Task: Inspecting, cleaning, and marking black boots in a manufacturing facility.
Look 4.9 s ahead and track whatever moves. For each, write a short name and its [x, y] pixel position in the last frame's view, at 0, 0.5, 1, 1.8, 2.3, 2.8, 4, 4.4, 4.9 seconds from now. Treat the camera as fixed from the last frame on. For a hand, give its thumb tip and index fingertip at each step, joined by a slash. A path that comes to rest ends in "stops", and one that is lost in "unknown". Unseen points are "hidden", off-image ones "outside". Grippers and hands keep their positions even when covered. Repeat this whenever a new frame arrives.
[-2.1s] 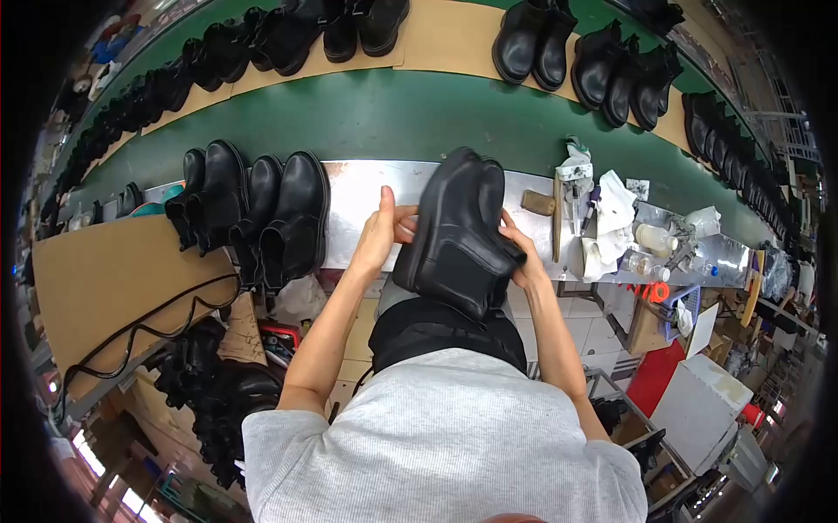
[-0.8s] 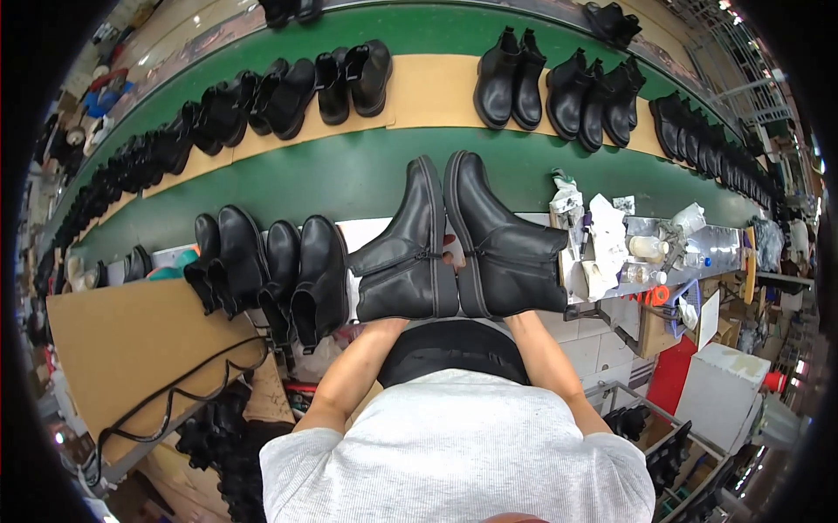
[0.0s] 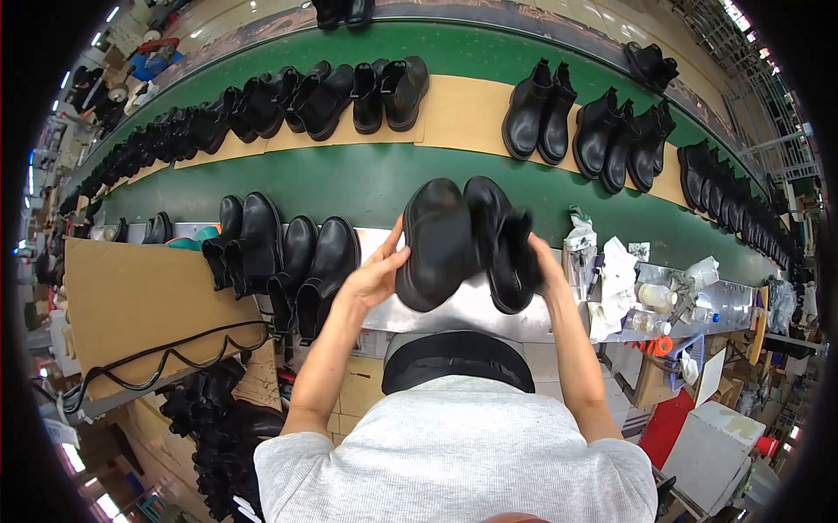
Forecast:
black ankle boot: [435, 245] [435, 191] [431, 257] [431, 257] [431, 257] [431, 257] [419, 281] [411, 285] [412, 279]
black ankle boot: [501, 245] [482, 199] [486, 232] [510, 231] [518, 233] [516, 230] [472, 299] [507, 278] [523, 264]
purple-handled tool: [599, 267] [599, 267] [599, 267] [598, 265] [562, 280] [575, 274] [597, 270] stops
left hand: [408, 251]/[410, 217] [403, 216]/[423, 216] [443, 287]/[403, 233] [516, 283]/[501, 222] [523, 282]/[508, 224] [521, 279]/[503, 219] [435, 253]/[381, 219] [414, 243]/[382, 213] [426, 234]/[441, 218]
right hand: [524, 228]/[505, 230] [509, 202]/[478, 216] [516, 235]/[485, 241] [570, 271]/[572, 263] [526, 277]/[535, 269] [535, 274]/[544, 267] [449, 284]/[472, 238] [484, 243]/[485, 233] [486, 235]/[475, 223]

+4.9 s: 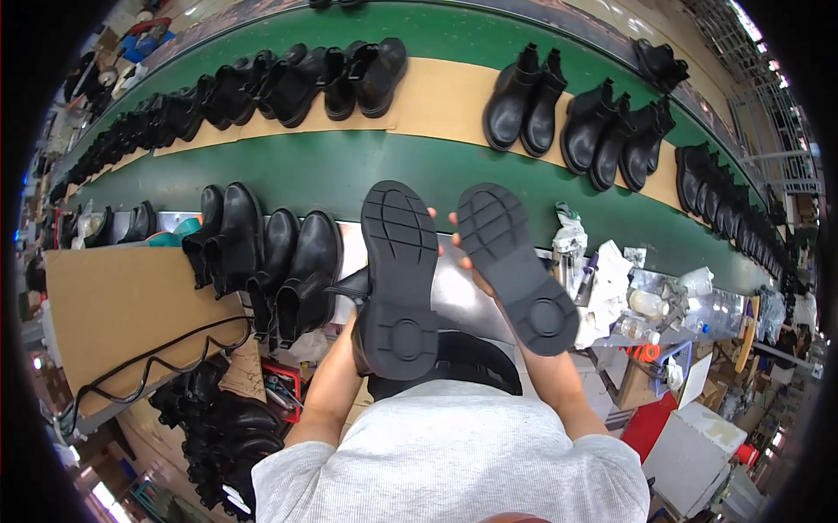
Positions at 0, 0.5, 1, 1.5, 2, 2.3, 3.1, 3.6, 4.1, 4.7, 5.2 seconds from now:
black ankle boot: [397, 281] [399, 257] [397, 249] [413, 129] [418, 82] stops
black ankle boot: [515, 268] [461, 260] [441, 265] [452, 160] [450, 96] stops
black ankle boot: [511, 101] [511, 101] [511, 101] [571, 147] [510, 227] [468, 266] [457, 262] [456, 254] [461, 266] [476, 314] [495, 325]
black ankle boot: [543, 106] [543, 106] [543, 106] [589, 184] [471, 233] [425, 255] [422, 231] [408, 222] [420, 256] stops
brown rubber cleaning block: [542, 276] [542, 276] [542, 276] [542, 276] [542, 276] [542, 276] [542, 276] [542, 276] [542, 276] [548, 280] [503, 363]
left hand: [412, 238]/[429, 219] [402, 221]/[379, 193] [423, 298]/[404, 275] [414, 163]/[425, 142] [423, 136]/[413, 126] [414, 256]/[411, 238] [414, 243]/[442, 250] [411, 236]/[430, 230] [428, 311]/[426, 273] [471, 344]/[475, 325] [483, 388]/[490, 371]
right hand: [477, 239]/[466, 224] [453, 242]/[488, 208] [524, 98]/[537, 60] [610, 150]/[623, 156] [518, 262]/[511, 267] [514, 265]/[502, 276] [522, 254]/[493, 250] [501, 256]/[500, 234] [487, 294]/[487, 283] [540, 288]/[547, 271] [499, 377]/[495, 352]

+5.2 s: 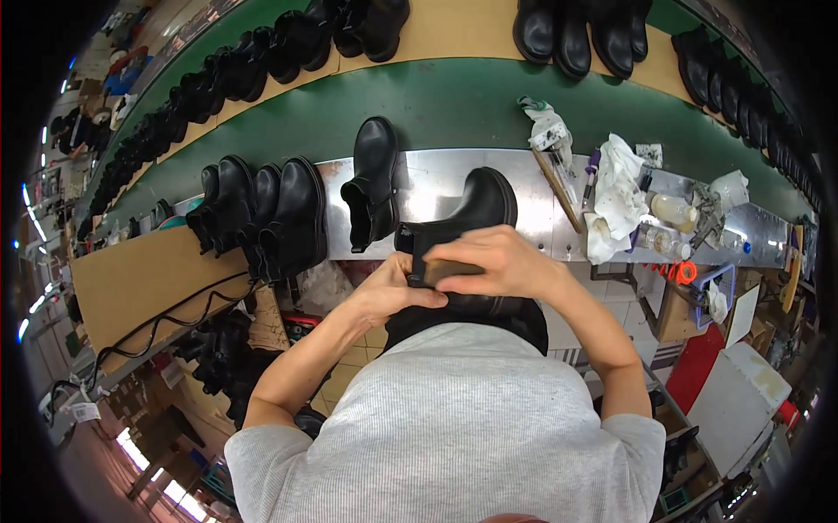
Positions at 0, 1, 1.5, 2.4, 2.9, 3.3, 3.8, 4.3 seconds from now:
black ankle boot: [465, 235] [484, 238] [482, 245] [471, 257] [480, 247] [480, 259] [439, 298] [442, 299]
brown rubber cleaning block: [449, 271] [463, 283] [512, 284] [504, 270] [452, 278] [511, 249] [450, 264] [464, 285]
left hand: [444, 304]/[451, 284] [476, 315]/[478, 306] [483, 320]/[481, 314] [479, 314]/[479, 293] [470, 315]/[458, 321] [464, 312]/[471, 297] [417, 295]/[420, 293] [435, 290]/[432, 297]
right hand: [449, 288]/[440, 258] [459, 301]/[452, 270] [493, 296]/[488, 268] [499, 269]/[501, 242] [449, 286]/[447, 268] [503, 255]/[501, 231] [450, 260]/[453, 226] [454, 280]/[460, 253]

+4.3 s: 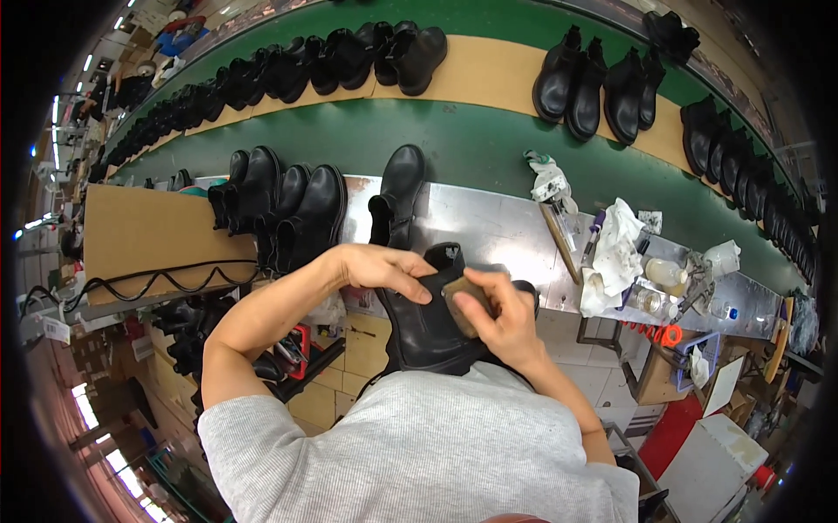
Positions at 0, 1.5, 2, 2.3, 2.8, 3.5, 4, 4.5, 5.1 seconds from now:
brown rubber cleaning block: [465, 303] [433, 259] [476, 297] [471, 298] [432, 265] [429, 261] [469, 278] [444, 265] [452, 242]
left hand: [436, 304]/[431, 312] [425, 302]/[415, 308] [438, 307]/[441, 320] [427, 311]/[429, 317] [424, 300]/[409, 307] [424, 301]/[430, 303] [435, 304]/[437, 314] [418, 298]/[414, 300] [432, 304]/[422, 305]
right hand: [456, 298]/[466, 273] [432, 267]/[442, 241] [468, 297]/[476, 272] [459, 296]/[465, 273] [427, 275]/[430, 251] [435, 277]/[435, 253] [464, 284]/[469, 261] [444, 258]/[457, 241] [451, 230]/[468, 222]

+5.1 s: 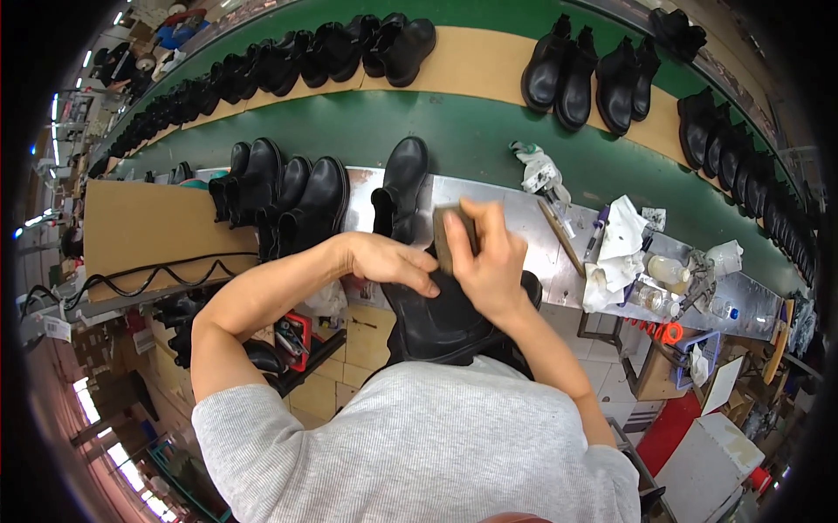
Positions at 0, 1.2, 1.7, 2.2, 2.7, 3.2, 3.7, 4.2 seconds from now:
brown rubber cleaning block: [452, 237] [476, 278] [465, 263] [490, 301] [460, 251] [465, 293] [535, 233] [518, 220]
left hand: [431, 298]/[421, 298] [453, 282]/[448, 295] [450, 283]/[423, 289] [447, 292]/[454, 300] [440, 294]/[440, 296] [440, 288]/[441, 288] [436, 293]/[457, 284] [444, 270]/[421, 289]
right hand: [451, 224]/[468, 217] [475, 269]/[485, 250] [464, 259]/[477, 238] [485, 294]/[496, 275] [459, 236]/[474, 222] [462, 280]/[475, 269] [542, 220]/[553, 216] [564, 208]/[571, 194]

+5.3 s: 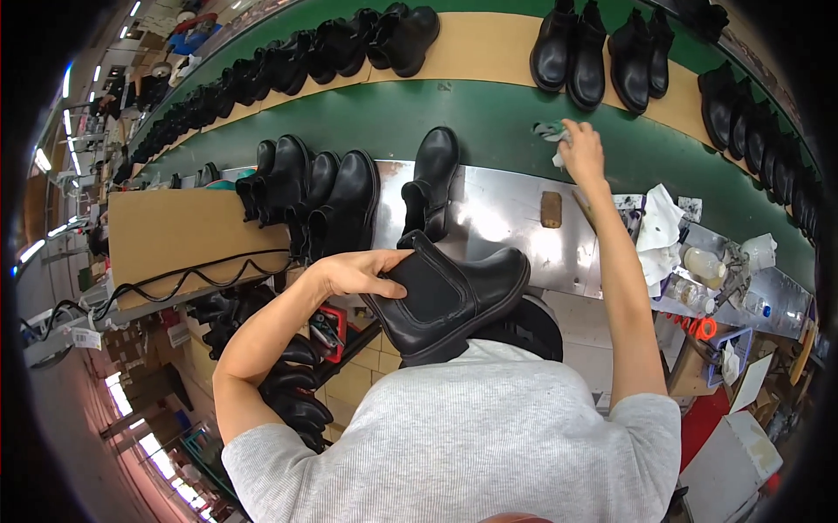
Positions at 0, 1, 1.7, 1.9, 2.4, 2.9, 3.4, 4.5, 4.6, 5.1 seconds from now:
black ankle boot: [445, 297] [458, 299] [461, 302] [456, 305] [466, 298] [455, 298] [469, 291] [505, 316] [509, 318] [499, 321]
brown rubber cleaning block: [551, 209] [516, 260] [513, 293] [497, 282] [541, 274] [494, 270] [540, 219] [552, 231] stops
stained white and green rag: [555, 140] [596, 212] stops
left hand: [407, 300]/[431, 276] [454, 285]/[450, 289] [460, 294]/[434, 290] [460, 294]/[437, 290] [449, 297]/[458, 294] [436, 302]/[453, 292] [431, 299]/[450, 288] [493, 278]/[487, 277] [492, 282]/[485, 280] [480, 254]/[478, 270]
right hand: [567, 143]/[565, 123] [507, 265]/[513, 235] [504, 288]/[510, 269] [488, 282]/[494, 265] [533, 268]/[538, 255] [485, 272]/[494, 250] [544, 217]/[552, 208] [727, 301]/[731, 298] [692, 287]/[695, 283] [586, 237]/[602, 224]

